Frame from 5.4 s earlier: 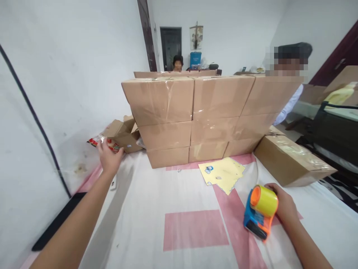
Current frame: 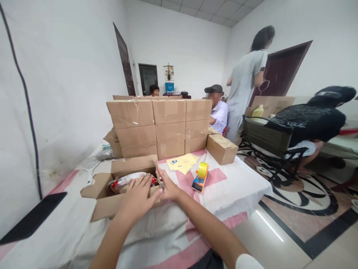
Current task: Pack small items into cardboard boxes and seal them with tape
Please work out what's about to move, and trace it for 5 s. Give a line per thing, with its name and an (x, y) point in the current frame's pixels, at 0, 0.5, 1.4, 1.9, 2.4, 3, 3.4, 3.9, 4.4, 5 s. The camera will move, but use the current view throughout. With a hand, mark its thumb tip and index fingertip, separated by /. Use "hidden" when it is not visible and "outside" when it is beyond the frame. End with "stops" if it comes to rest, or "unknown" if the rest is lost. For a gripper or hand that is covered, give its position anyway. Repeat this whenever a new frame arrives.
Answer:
small cardboard box with taped flaps: (128, 191) (130, 190) (135, 187) (135, 191) (138, 188) (138, 188) (137, 189) (133, 189) stops
orange and blue tape dispenser: (200, 176) (200, 176) (200, 176) (200, 176) (200, 176) (200, 177) (192, 181) (194, 185) (196, 181) (197, 182)
left hand: (158, 190)/(153, 177) (149, 191)/(147, 183) (109, 207)/(114, 179) (123, 179)/(111, 167) (143, 189)/(134, 176) (142, 190)/(139, 176) (146, 184)/(139, 178) (193, 190)/(193, 194) (198, 197)/(196, 204) (193, 213)/(191, 222)
right hand: (154, 198)/(157, 167) (156, 194)/(152, 174) (156, 191)/(153, 174) (150, 190)/(160, 157) (151, 186)/(152, 174) (200, 171)/(199, 173) (192, 172)/(189, 172) (201, 172)/(192, 180) (205, 167)/(199, 176) (205, 166)/(199, 174)

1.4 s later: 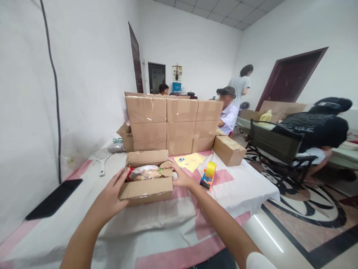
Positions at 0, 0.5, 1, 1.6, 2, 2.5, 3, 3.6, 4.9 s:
orange and blue tape dispenser: (209, 175) (209, 175) (209, 175) (208, 176) (200, 179) (203, 183) stops
left hand: (125, 196)/(129, 170) (137, 171)/(126, 159) (155, 182)/(147, 169) (154, 183)/(152, 169) (159, 177)/(152, 172) (202, 187)/(201, 192) (207, 194)/(204, 201) (201, 209)/(199, 218) (202, 215)/(199, 218)
right hand: (167, 185)/(164, 169) (162, 183)/(172, 153) (163, 180)/(163, 168) (209, 170)/(207, 172) (201, 170)/(198, 171) (210, 171)/(201, 178) (213, 166)/(207, 175) (214, 166)/(207, 173) (203, 173)/(200, 174)

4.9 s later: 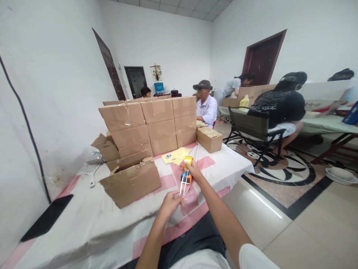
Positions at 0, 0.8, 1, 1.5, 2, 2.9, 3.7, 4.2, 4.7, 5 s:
small cardboard box with taped flaps: (132, 182) (132, 182) (132, 182) (132, 182) (132, 182) (134, 177) (140, 175) (136, 177) stops
orange and blue tape dispenser: (187, 170) (187, 163) (190, 161) (192, 150) (189, 163) stops
strip of clear tape: (183, 188) (173, 184) (176, 184) (160, 191) (148, 201) (159, 154) (140, 154) (135, 156) (141, 164) (140, 164)
left hand: (185, 196)/(185, 200) (172, 192)/(171, 202) (174, 193)/(176, 199) (159, 190)/(161, 192) (149, 191)/(153, 192) (136, 187)/(136, 184) (133, 168)/(130, 153) (139, 174)/(135, 167) (138, 179)/(141, 168) (138, 179)/(142, 169)
right hand: (184, 162)/(183, 163) (184, 155)/(184, 159) (186, 156)/(184, 158) (190, 142)/(189, 145) (189, 158)/(192, 160) (162, 156)/(166, 161) (143, 149)/(148, 151) (137, 156)/(144, 158) (145, 160)/(146, 162) (143, 161)/(146, 162)

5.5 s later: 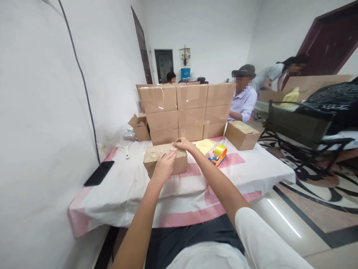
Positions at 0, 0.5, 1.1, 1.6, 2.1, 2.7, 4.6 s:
small blue and white sticker: hidden hidden hidden hidden (192, 141) (201, 149) (188, 157)
left hand: (172, 160)/(179, 154) (171, 161)/(179, 155) (170, 164)/(178, 159) (171, 163)/(177, 159) (179, 158)/(183, 156) (199, 149)/(199, 151) unknown
right hand: (171, 145)/(175, 146) (171, 141)/(176, 145) (187, 153)/(185, 148) (193, 145)/(193, 144) (193, 141)/(193, 143) (203, 145)/(204, 150) (188, 157)/(189, 157)

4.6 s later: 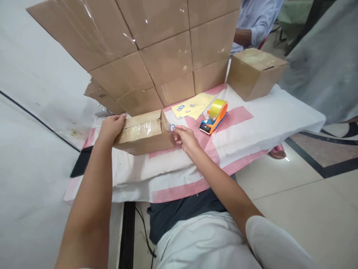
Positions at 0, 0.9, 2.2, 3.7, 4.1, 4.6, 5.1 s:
small cardboard box with taped flaps: hidden (145, 132) (146, 133) (150, 136) (150, 136) (150, 137) (149, 139)
small blue and white sticker: (172, 128) (174, 130) (170, 130) (174, 135) stops
right hand: (171, 128)/(175, 128) (177, 129)/(173, 129) (173, 131)/(171, 126) (178, 139)/(170, 132) (178, 140)/(171, 131) (177, 141)/(174, 127) (174, 138)/(176, 129)

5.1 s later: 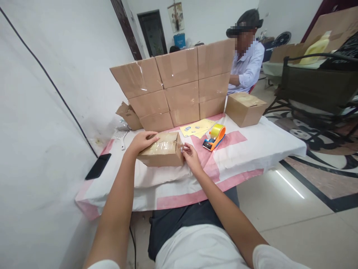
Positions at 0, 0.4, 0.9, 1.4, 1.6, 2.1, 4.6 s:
small cardboard box with taped flaps: (161, 149) (161, 151) (158, 156) (151, 166) (164, 159) (280, 124) hidden
small blue and white sticker: (182, 148) (182, 151) (180, 164) hidden hidden hidden hidden
left hand: (159, 137)/(159, 136) (155, 139)/(156, 137) (141, 131)/(143, 132) (134, 134)/(135, 136) (132, 136)/(135, 139) (139, 150)/(141, 150) (128, 133)/(126, 126)
right hand: (182, 151)/(184, 144) (180, 155)/(181, 142) (174, 179)/(182, 143) (163, 193)/(172, 158) (176, 181)/(190, 148) (276, 142)/(331, 126) unknown

